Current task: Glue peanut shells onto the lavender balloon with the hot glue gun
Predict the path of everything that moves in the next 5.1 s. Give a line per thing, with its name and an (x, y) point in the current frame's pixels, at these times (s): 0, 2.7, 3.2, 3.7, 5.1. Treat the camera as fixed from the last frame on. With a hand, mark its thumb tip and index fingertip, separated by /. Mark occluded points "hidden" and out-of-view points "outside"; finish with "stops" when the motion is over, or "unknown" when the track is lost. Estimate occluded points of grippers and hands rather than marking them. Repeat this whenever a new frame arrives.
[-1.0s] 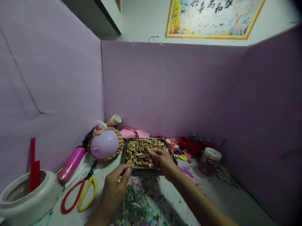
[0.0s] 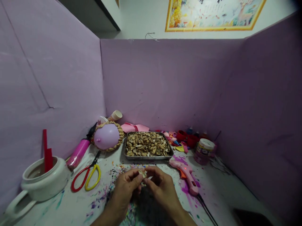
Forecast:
peanut shell: hidden hidden hidden (144, 144) (143, 178)
right hand: (144, 180)/(143, 172) (141, 149)/(141, 149) (139, 147)/(137, 147) (144, 147)/(143, 149) (186, 174)/(188, 179)

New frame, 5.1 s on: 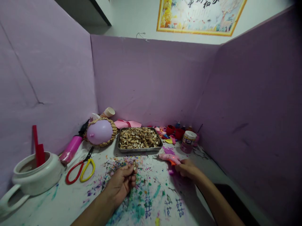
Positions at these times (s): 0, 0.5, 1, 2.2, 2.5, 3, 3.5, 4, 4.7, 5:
pink hot glue gun: (171, 160) (153, 158) (156, 158) (158, 171) (159, 171) (159, 170) (161, 170) (160, 170) (158, 172) (159, 172)
peanut shell: (135, 166) (142, 176) (143, 175) (135, 168) stops
left hand: (134, 168)/(134, 168) (144, 181)/(144, 179) (141, 178)/(141, 178) (134, 169)/(133, 170) (133, 170)/(133, 170) (134, 171)/(134, 170) (135, 171)/(134, 171) (135, 170)/(134, 171) stops
right hand: (173, 161)/(175, 165) (145, 175)/(149, 165) (149, 171)/(150, 168) (158, 182)/(154, 180) (158, 181)/(155, 181) (158, 180)/(155, 179) (159, 179)/(156, 177) (159, 179)/(156, 176) (158, 182)/(154, 174) (158, 183)/(153, 177)

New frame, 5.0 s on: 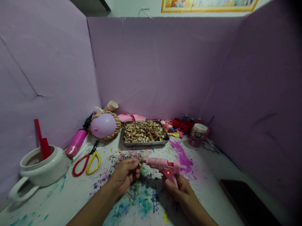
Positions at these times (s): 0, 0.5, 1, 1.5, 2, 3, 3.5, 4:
pink hot glue gun: (167, 168) (167, 168) (166, 168) (166, 168) (166, 167) (186, 145) (183, 146) (180, 148)
peanut shell: (140, 161) (139, 159) (139, 159) (138, 158) (138, 158) (130, 150) (79, 111) (80, 118)
left hand: (141, 163)/(138, 164) (141, 161)/(137, 163) (141, 161)/(136, 162) (141, 159)/(135, 162) (140, 159)/(136, 162) (134, 152)/(131, 155) (82, 112)/(80, 113) (84, 116)/(83, 117)
right hand: (166, 179)/(160, 172) (166, 179)/(162, 176) (165, 180)/(160, 174) (166, 180)/(160, 172) (166, 179)/(161, 174) (178, 149)/(182, 152) (149, 129)/(150, 128) unknown

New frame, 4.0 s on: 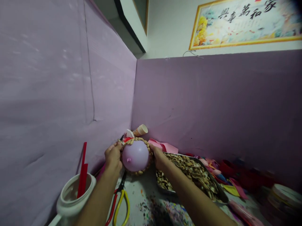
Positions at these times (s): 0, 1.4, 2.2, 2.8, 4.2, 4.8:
peanut shell: (119, 143) outside outside outside hidden hidden
left hand: (122, 141)/(121, 142) outside outside outside outside outside

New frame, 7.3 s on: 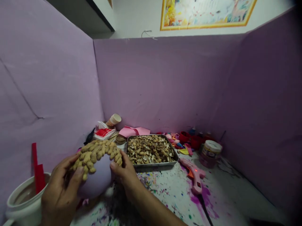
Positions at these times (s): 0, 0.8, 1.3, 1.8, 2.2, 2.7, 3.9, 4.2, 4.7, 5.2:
lavender balloon with peanut shells: (97, 168) (106, 159) (106, 160) (106, 160) (107, 160) (107, 156) (103, 146) stops
pink hot glue gun: (194, 173) (194, 173) (194, 173) (194, 173) (194, 173) (194, 173) (194, 173) (194, 173) (196, 174) (201, 172)
peanut shell: hidden hidden hidden hidden hidden (159, 142) (165, 200) (165, 215) (159, 208) (158, 208)
left hand: (80, 170)/(78, 156) (101, 164)/(97, 146) (100, 165)/(96, 147) (100, 164)/(97, 147) (100, 165)/(97, 147) (103, 159)/(99, 143) (164, 201)/(163, 204) (168, 214)/(165, 217) (159, 208)/(158, 211) (157, 208)/(156, 208)
right hand: (110, 166)/(116, 150) (166, 152)/(168, 156) (169, 157)/(167, 148) (161, 156)/(162, 153) (154, 147)/(149, 142) (161, 145)/(158, 146) (168, 198)/(165, 194) (168, 208)/(163, 203) (193, 179)/(194, 174) (200, 172)/(198, 170)

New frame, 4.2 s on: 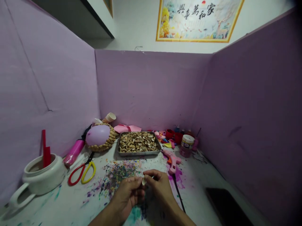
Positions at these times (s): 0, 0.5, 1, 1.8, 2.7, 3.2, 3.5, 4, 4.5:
pink hot glue gun: (172, 159) (171, 158) (177, 158) (153, 163) (152, 165) (152, 165) (160, 165) (157, 177) (155, 178)
peanut shell: (143, 181) (140, 178) (140, 178) (143, 186) (143, 190) (143, 189) (132, 171) stops
left hand: (145, 179)/(143, 182) (140, 178)/(139, 179) (139, 178)/(138, 178) (143, 186)/(144, 189) (143, 190)/(142, 193) (143, 190)/(141, 192) (132, 176)/(131, 176) stops
right hand: (146, 177)/(143, 175) (168, 160)/(171, 159) (176, 158)/(175, 157) (141, 180)/(147, 178) (141, 182)/(145, 180) (141, 180)/(144, 178) (154, 175)/(153, 169) (157, 185)/(151, 189) (155, 186)/(150, 194)

